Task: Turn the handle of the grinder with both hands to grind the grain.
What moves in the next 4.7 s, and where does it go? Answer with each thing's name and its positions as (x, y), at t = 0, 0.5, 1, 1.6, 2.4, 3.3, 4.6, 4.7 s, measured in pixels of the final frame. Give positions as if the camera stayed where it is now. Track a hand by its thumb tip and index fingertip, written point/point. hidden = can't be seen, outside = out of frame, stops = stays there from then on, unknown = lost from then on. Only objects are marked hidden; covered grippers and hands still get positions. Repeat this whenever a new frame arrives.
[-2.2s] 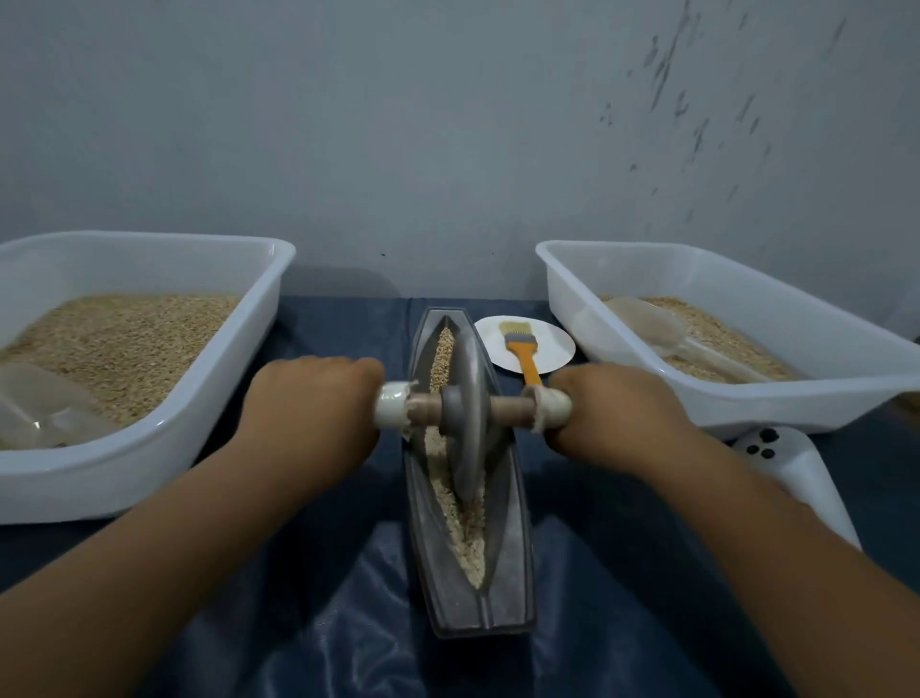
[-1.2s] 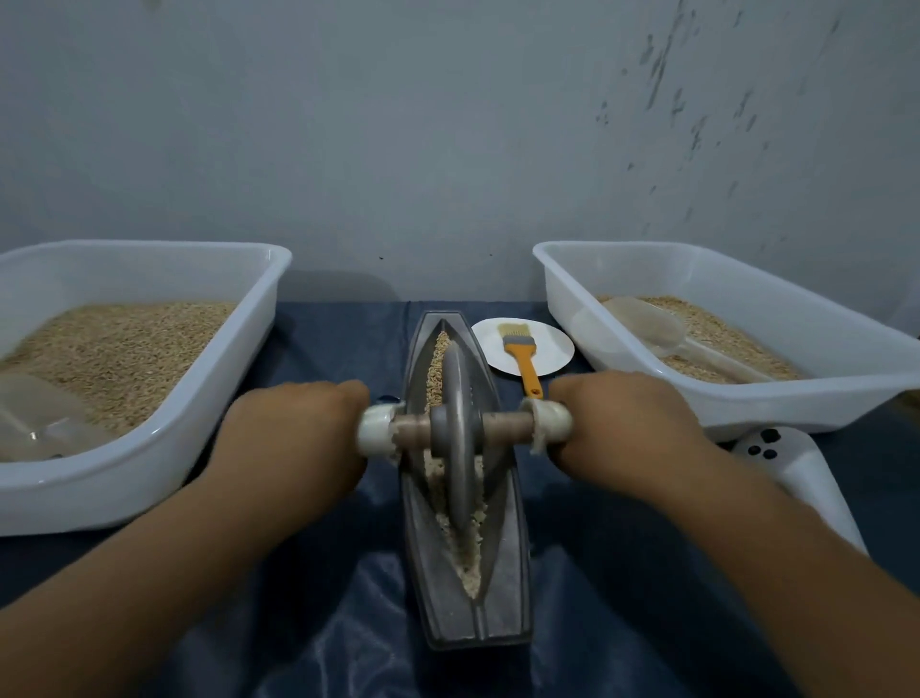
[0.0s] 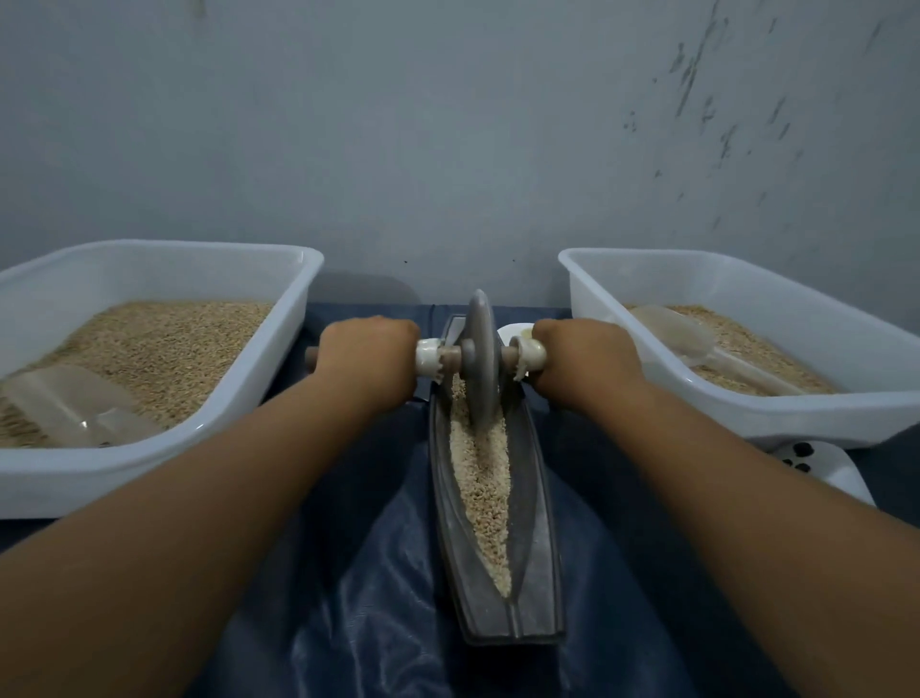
metal grinding wheel with wooden axle handle: (482, 358) (500, 456) (484, 356) (498, 441) (490, 453) (494, 422) (493, 441) (491, 410)
left hand: (403, 367)/(407, 351) (375, 483)/(379, 459) (406, 356)/(409, 345) (391, 455)/(388, 438) (385, 472)/(379, 458) (406, 421)/(399, 413) (395, 439)/(387, 430) (406, 408)/(398, 401)
right hand: (541, 368)/(544, 357) (575, 471)/(593, 455) (537, 368)/(542, 362) (564, 453)/(577, 441) (565, 463)/(583, 449) (559, 441)/(571, 431) (567, 453)/(583, 441) (550, 417)/(558, 410)

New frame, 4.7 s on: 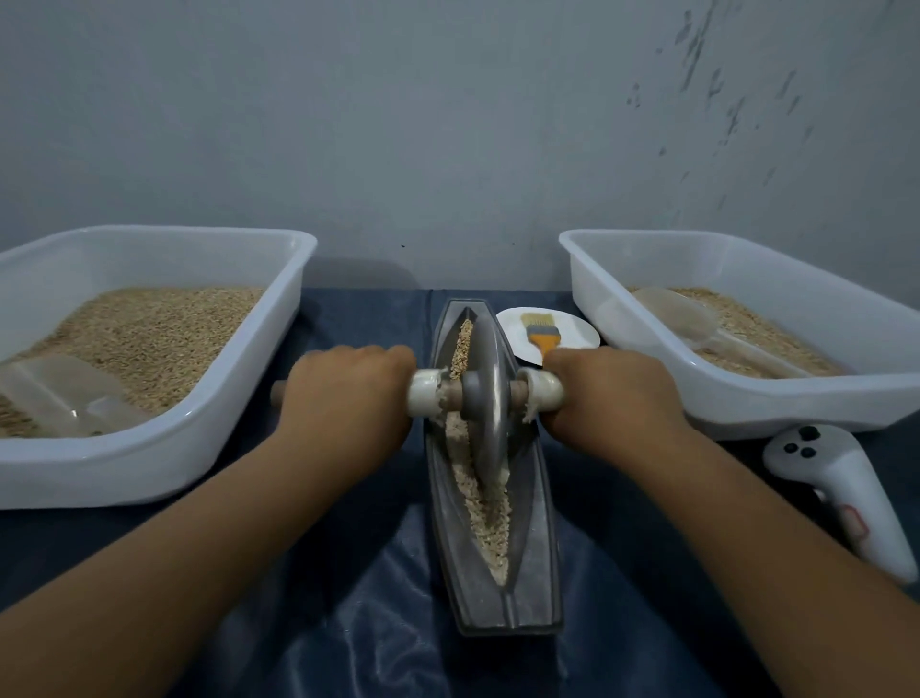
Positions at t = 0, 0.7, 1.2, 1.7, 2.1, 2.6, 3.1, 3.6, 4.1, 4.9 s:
metal grinding wheel with wooden axle handle: (489, 394) (499, 442) (480, 340) (492, 436) (482, 367) (485, 398) (491, 392) (481, 376) (492, 407) (503, 451)
left hand: (402, 393)/(393, 386) (380, 462)/(386, 436) (407, 343)/(404, 334) (395, 437)/(383, 431) (410, 371)/(405, 360) (406, 400)/(399, 393) (403, 390)/(399, 383) (405, 383)/(401, 374) (403, 404)/(397, 396) (386, 470)/(377, 451)
right hand: (550, 402)/(558, 394) (574, 464)/(595, 449) (537, 349)/(544, 345) (575, 455)/(589, 441) (543, 377)/(544, 367) (555, 406)/(562, 398) (551, 401)/(557, 394) (556, 386)/(556, 374) (560, 424)/(570, 413) (595, 474)/(609, 456)

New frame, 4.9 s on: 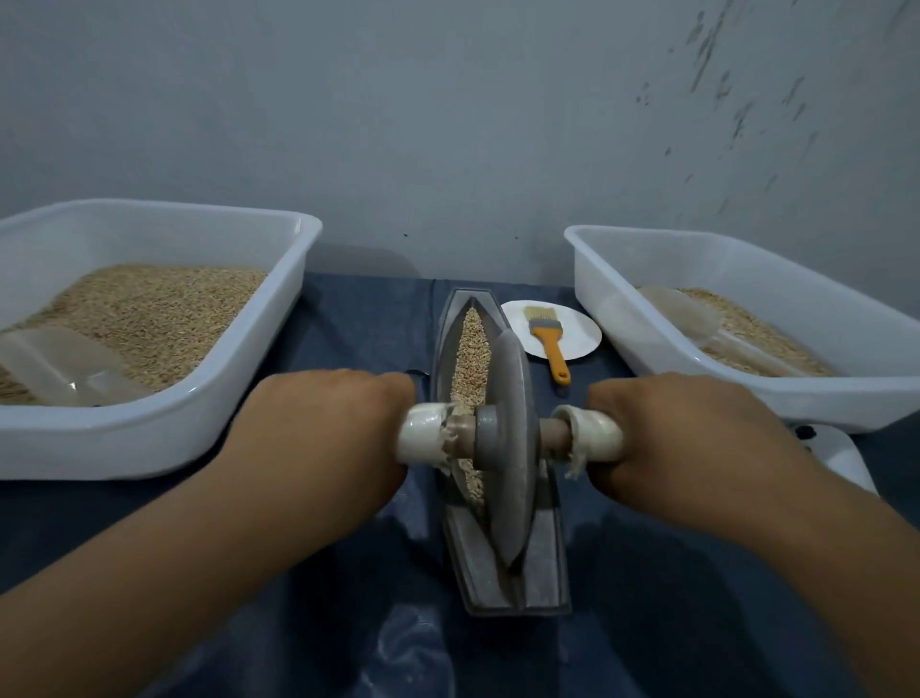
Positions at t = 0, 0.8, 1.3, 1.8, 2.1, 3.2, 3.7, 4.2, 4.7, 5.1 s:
metal grinding wheel with wooden axle handle: (509, 438) (490, 379) (495, 385) (489, 359) (510, 432) (504, 420) (486, 354) (491, 374) (494, 391) (490, 335)
left hand: (391, 453)/(384, 433) (407, 381)/(401, 370) (404, 385)/(401, 374) (406, 358)/(405, 349) (387, 445)/(387, 426) (388, 409)/(385, 411) (400, 355)/(399, 348) (402, 373)/(399, 367) (402, 385)/(398, 378) (409, 331)/(410, 319)
right hand: (599, 464)/(614, 446) (562, 392)/(572, 385) (569, 407)/(575, 397) (561, 374)/(563, 366) (600, 463)/(621, 447) (604, 454)/(615, 438) (567, 368)/(567, 357) (578, 389)/(584, 386) (577, 407)/(590, 403) (557, 357)/(558, 343)

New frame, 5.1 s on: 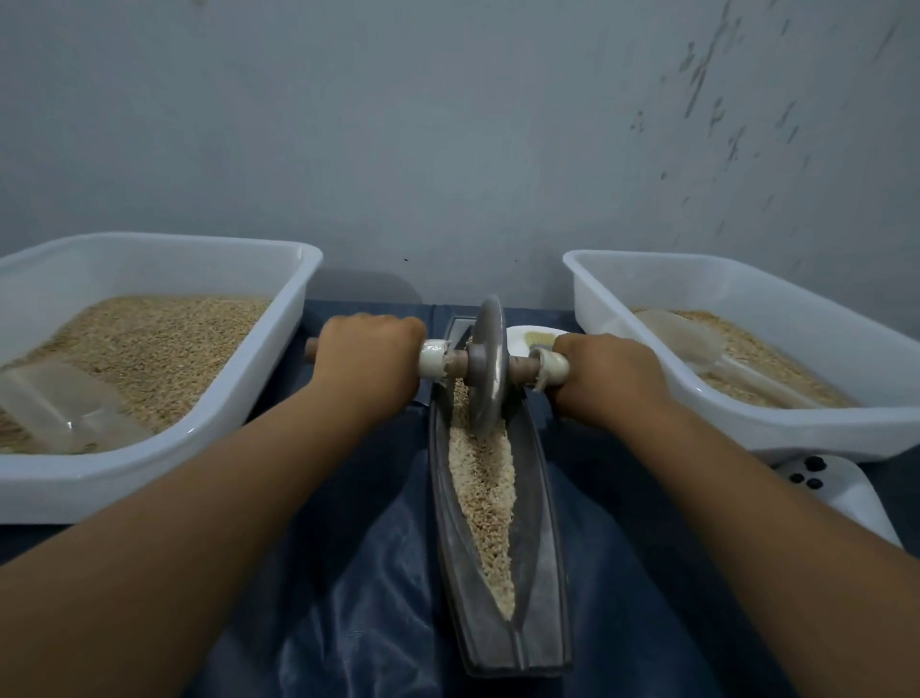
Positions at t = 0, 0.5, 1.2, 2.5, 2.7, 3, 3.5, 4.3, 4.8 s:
metal grinding wheel with wooden axle handle: (489, 366) (503, 464) (485, 377) (513, 466) (501, 457) (478, 364) (501, 453) (487, 401) (495, 426)
left hand: (407, 363)/(407, 351) (393, 462)/(382, 454) (406, 378)/(402, 364) (399, 460)/(392, 450) (390, 465)/(383, 452) (402, 374)/(397, 361) (396, 454)/(384, 445) (404, 406)/(397, 397) (399, 423)/(392, 415)
right hand: (558, 386)/(558, 372) (608, 492)/(628, 478) (563, 391)/(563, 383) (595, 495)/(618, 482) (593, 481)/(610, 471) (556, 384)/(562, 367) (592, 464)/(616, 457) (573, 415)/(581, 408) (576, 441)/(593, 435)

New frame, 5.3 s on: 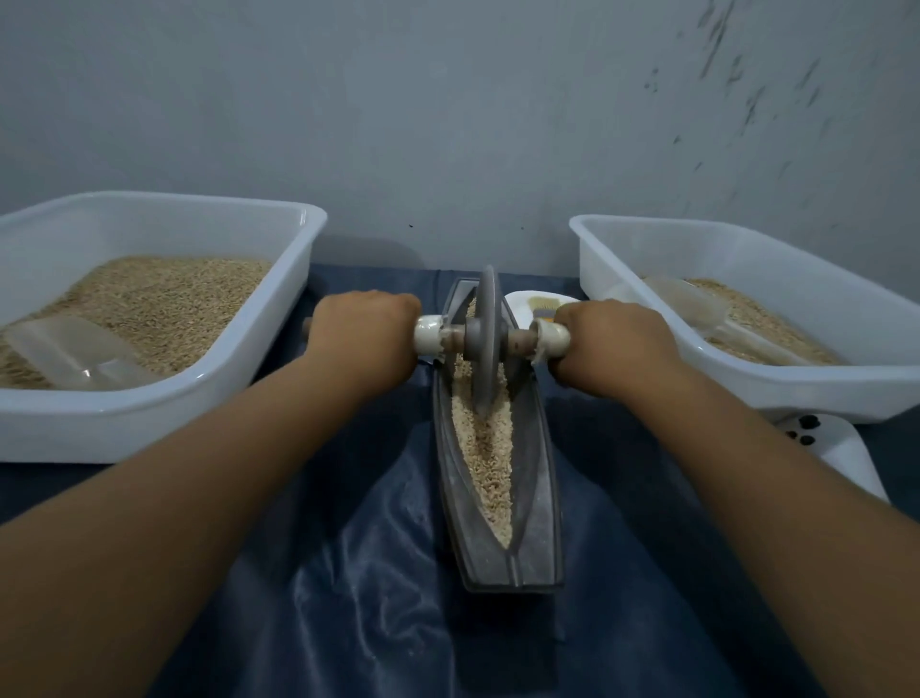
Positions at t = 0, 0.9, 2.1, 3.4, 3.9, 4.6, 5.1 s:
metal grinding wheel with wooden axle handle: (487, 338) (485, 316) (484, 348) (512, 420) (489, 317) (508, 417) (489, 329)
left hand: (409, 344)/(406, 330) (405, 318)/(403, 309) (399, 352)/(394, 347) (383, 434)/(374, 421) (400, 314)/(399, 308) (377, 424)/(366, 409) (400, 334)/(399, 321)
right hand: (565, 359)/(566, 348) (559, 334)/(566, 325) (572, 358)/(577, 351) (603, 438)/(631, 429) (561, 344)/(566, 327) (605, 430)/(631, 422) (565, 352)/(570, 338)

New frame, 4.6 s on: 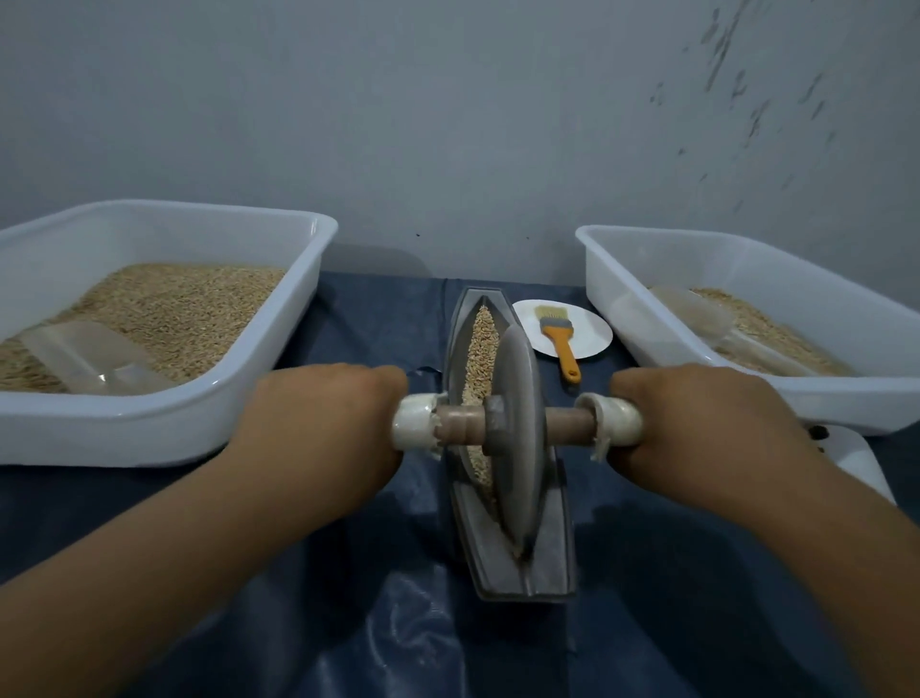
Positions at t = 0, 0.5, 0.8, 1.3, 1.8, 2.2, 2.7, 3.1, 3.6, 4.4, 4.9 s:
metal grinding wheel with wooden axle handle: (517, 425) (498, 337) (523, 427) (495, 332) (521, 413) (494, 356) (508, 379) (507, 404) (500, 346) (486, 325) (525, 432)
left hand: (388, 430)/(378, 416) (409, 341)/(409, 329) (388, 434)/(386, 416) (410, 332)/(409, 324) (405, 403)/(403, 392) (410, 360)/(404, 354) (416, 369)/(411, 363) (396, 411)/(390, 399) (421, 344)/(416, 332) (408, 334)/(403, 326) (391, 434)/(388, 418)
right hand: (614, 438)/(640, 430) (572, 361)/(578, 346) (606, 449)/(638, 438) (568, 361)/(572, 341) (590, 446)/(611, 432) (573, 368)/(577, 358) (580, 399)/(591, 392) (590, 418)/(606, 411) (570, 364)/(569, 352) (566, 332)/(574, 325) (619, 467)/(645, 452)

